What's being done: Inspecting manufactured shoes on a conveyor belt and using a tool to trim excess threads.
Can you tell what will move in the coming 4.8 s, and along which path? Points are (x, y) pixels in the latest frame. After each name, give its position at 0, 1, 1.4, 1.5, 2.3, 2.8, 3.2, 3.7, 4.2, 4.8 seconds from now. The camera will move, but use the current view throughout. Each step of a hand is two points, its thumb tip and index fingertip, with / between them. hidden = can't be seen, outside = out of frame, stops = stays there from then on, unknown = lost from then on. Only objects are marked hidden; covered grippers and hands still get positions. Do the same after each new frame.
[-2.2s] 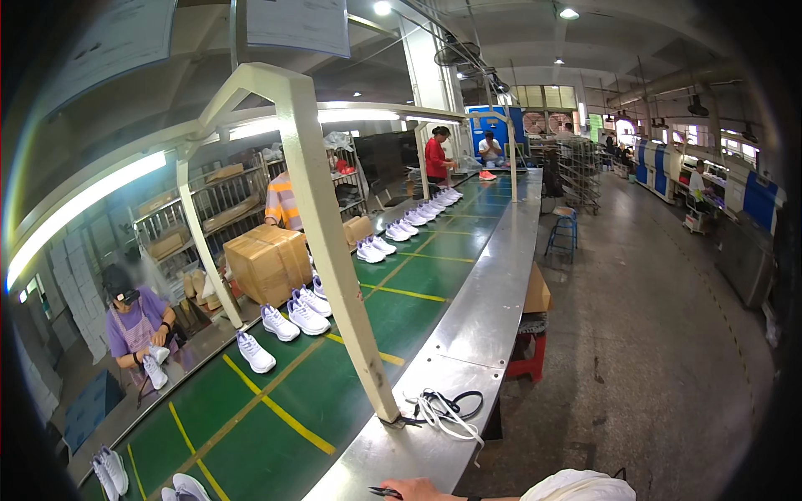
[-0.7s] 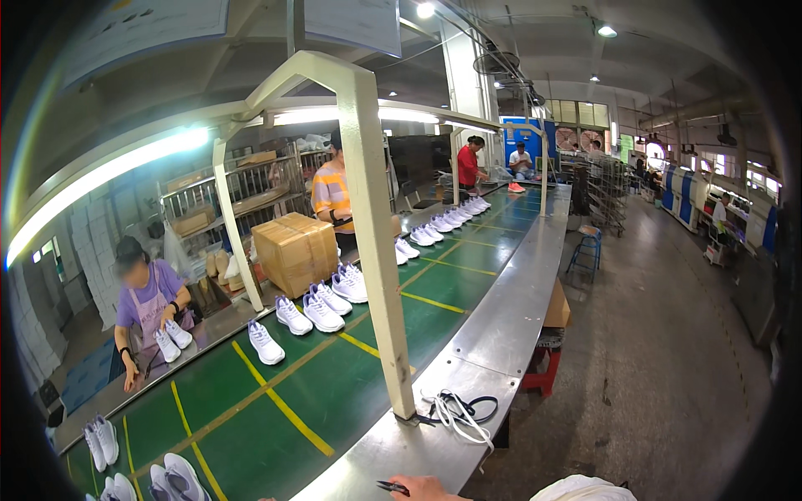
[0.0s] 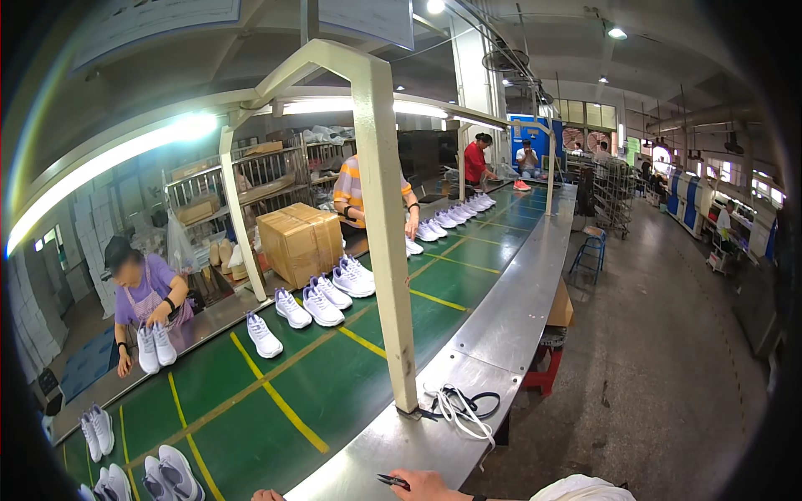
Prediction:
red and black thread snips: (395, 481) (403, 477) (424, 438) (424, 440) (449, 400) stops
white and lavender sneaker: (322, 307) (322, 307) (322, 307) (322, 307) (322, 307) (322, 307) (322, 307) (313, 313) (308, 327) (315, 445)
white and lavender sneaker: (335, 294) (335, 294) (335, 294) (335, 294) (335, 294) (335, 294) (335, 294) (330, 300) (335, 313) (329, 401)
left hand: (272, 493)/(273, 495) (282, 490)/(282, 491) (285, 488)/(285, 490) (284, 488)/(284, 490) (289, 483)/(286, 484) (308, 491)/(303, 491) (308, 500)/(302, 499) outside/(305, 499) (316, 491)/(308, 490) (273, 472)/(274, 472)
right hand: (393, 487)/(392, 475) (403, 482)/(403, 471) (425, 447)/(425, 435) (427, 445)/(426, 434) (369, 407)/(362, 391) (296, 368)/(309, 357) (322, 331)/(341, 339) (331, 319)/(347, 302) (322, 339)/(337, 329) (350, 426)/(361, 408)

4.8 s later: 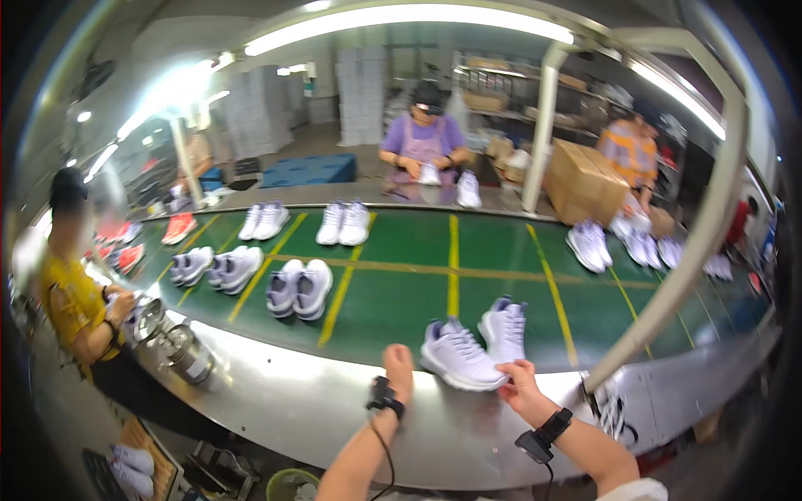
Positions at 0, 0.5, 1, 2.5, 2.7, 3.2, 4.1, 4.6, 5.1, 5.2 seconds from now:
red and black thread snips: (583, 420) (583, 420) (583, 420) (583, 420) (583, 420) (583, 420) (575, 400) (547, 395) stops
white and lavender sneaker: (460, 357) (472, 445) (511, 424) (529, 409) (529, 408) (530, 401) (545, 397) stops
white and lavender sneaker: (504, 333) (512, 406) (472, 416) (478, 414) (480, 412) (484, 404) (496, 404) (517, 387) stops
left hand: (404, 347)/(403, 347) (478, 374)/(501, 363) (461, 462)/(440, 458) (471, 451)/(447, 422) (475, 449)/(452, 419) (470, 435)/(457, 405) (481, 422)/(468, 394) (526, 414)/(528, 400) stops
right hand: (501, 367)/(520, 360) (508, 461)/(520, 440) (507, 381)/(509, 359) (516, 449)/(539, 418) (519, 447)/(541, 417) (522, 435)/(538, 407) (577, 395)/(571, 397) (544, 399)/(548, 395) stops

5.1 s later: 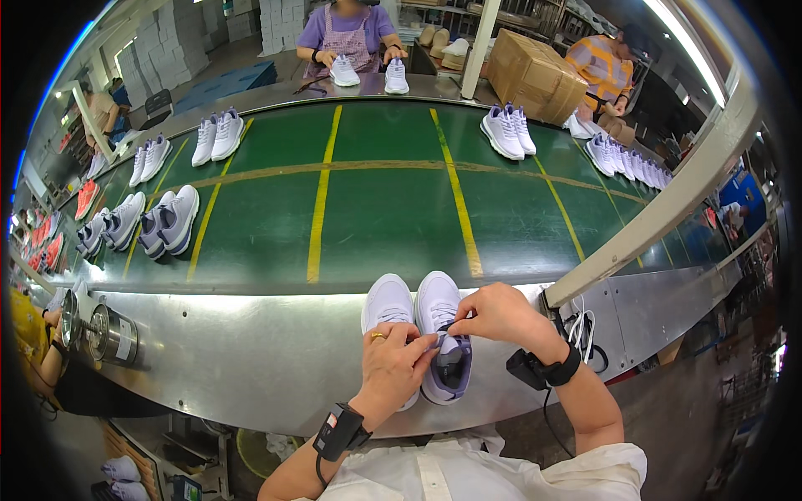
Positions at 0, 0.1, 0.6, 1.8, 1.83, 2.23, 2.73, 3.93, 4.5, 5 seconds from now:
red and black thread snips: (456, 324) (459, 323) (530, 355) (560, 355) stops
white and lavender sneaker: (442, 337) (442, 337) (442, 337) (469, 330) (465, 330) (472, 318) (406, 199) (379, 197) stops
white and lavender sneaker: (388, 321) (388, 321) (388, 321) (427, 337) (424, 340) (425, 319) (370, 198) (343, 202) stops
left hand: (432, 352)/(435, 339) (435, 352)/(437, 337) (396, 370)/(375, 331) (418, 362)/(390, 332) (422, 361)/(394, 328) (467, 379)/(447, 348) (409, 235)/(397, 217) (396, 303)/(389, 281) (397, 307)/(392, 286) (417, 302)/(409, 282)
right hand: (453, 330)/(462, 321) (458, 330)/(465, 322) (524, 352)/(540, 329) (486, 350)/(484, 330) (488, 349)/(483, 331) (479, 372)/(477, 357) (476, 379)/(473, 375) (463, 369)/(462, 365) (477, 372)/(472, 368) (494, 372)/(489, 368)

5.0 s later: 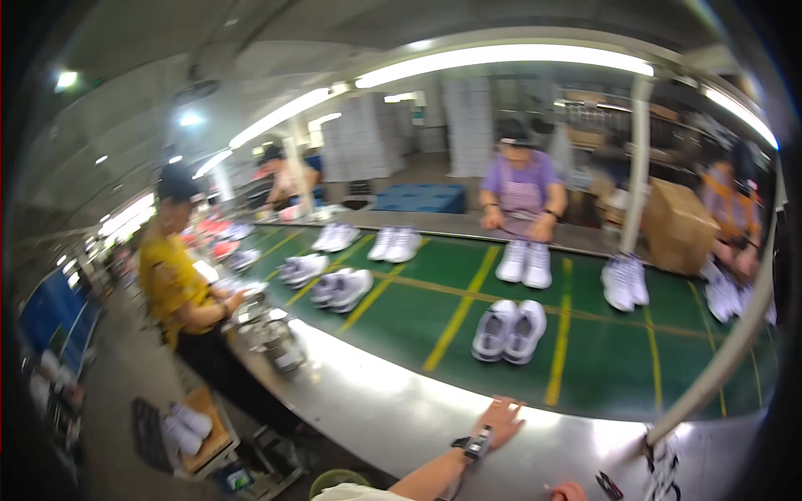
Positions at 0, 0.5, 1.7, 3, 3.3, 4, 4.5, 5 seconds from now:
white and lavender sneaker: (525, 331) (525, 331) (525, 331) (525, 331) (525, 331) (501, 325) stops
white and lavender sneaker: (494, 329) (494, 329) (494, 329) (494, 329) (494, 329) (475, 318) (472, 312) (468, 311)
left hand: (520, 420)/(519, 402) (529, 418)/(527, 400) (535, 419)/(533, 400) (535, 422)/(533, 404) (534, 421)/(533, 400) (492, 354)/(486, 339) (490, 366)/(483, 356) (494, 368)/(485, 360)

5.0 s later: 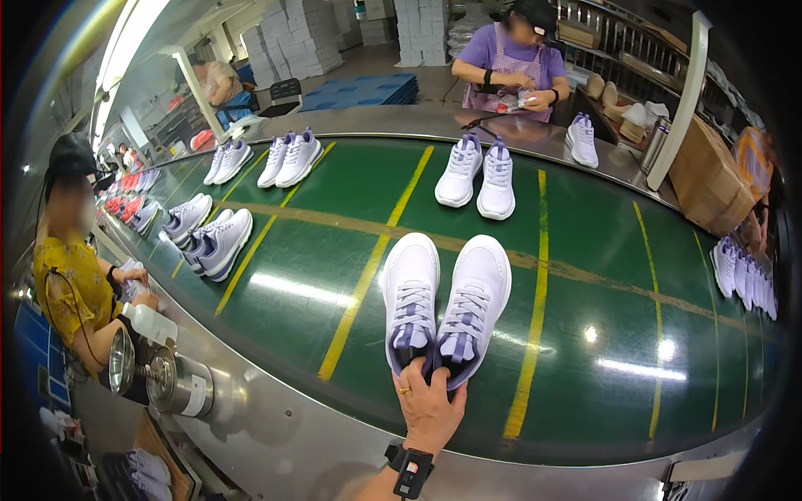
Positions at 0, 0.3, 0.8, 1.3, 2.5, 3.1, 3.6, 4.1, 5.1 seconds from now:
white and lavender sneaker: (474, 309) (469, 309) (466, 301) (410, 272) stops
white and lavender sneaker: (411, 304) (408, 302) (414, 294) (368, 270) stops
left hand: (460, 381)/(445, 373) (457, 380)/(438, 373) (445, 370)/(435, 341) (407, 345)/(413, 338) (543, 434)/(536, 417) unknown

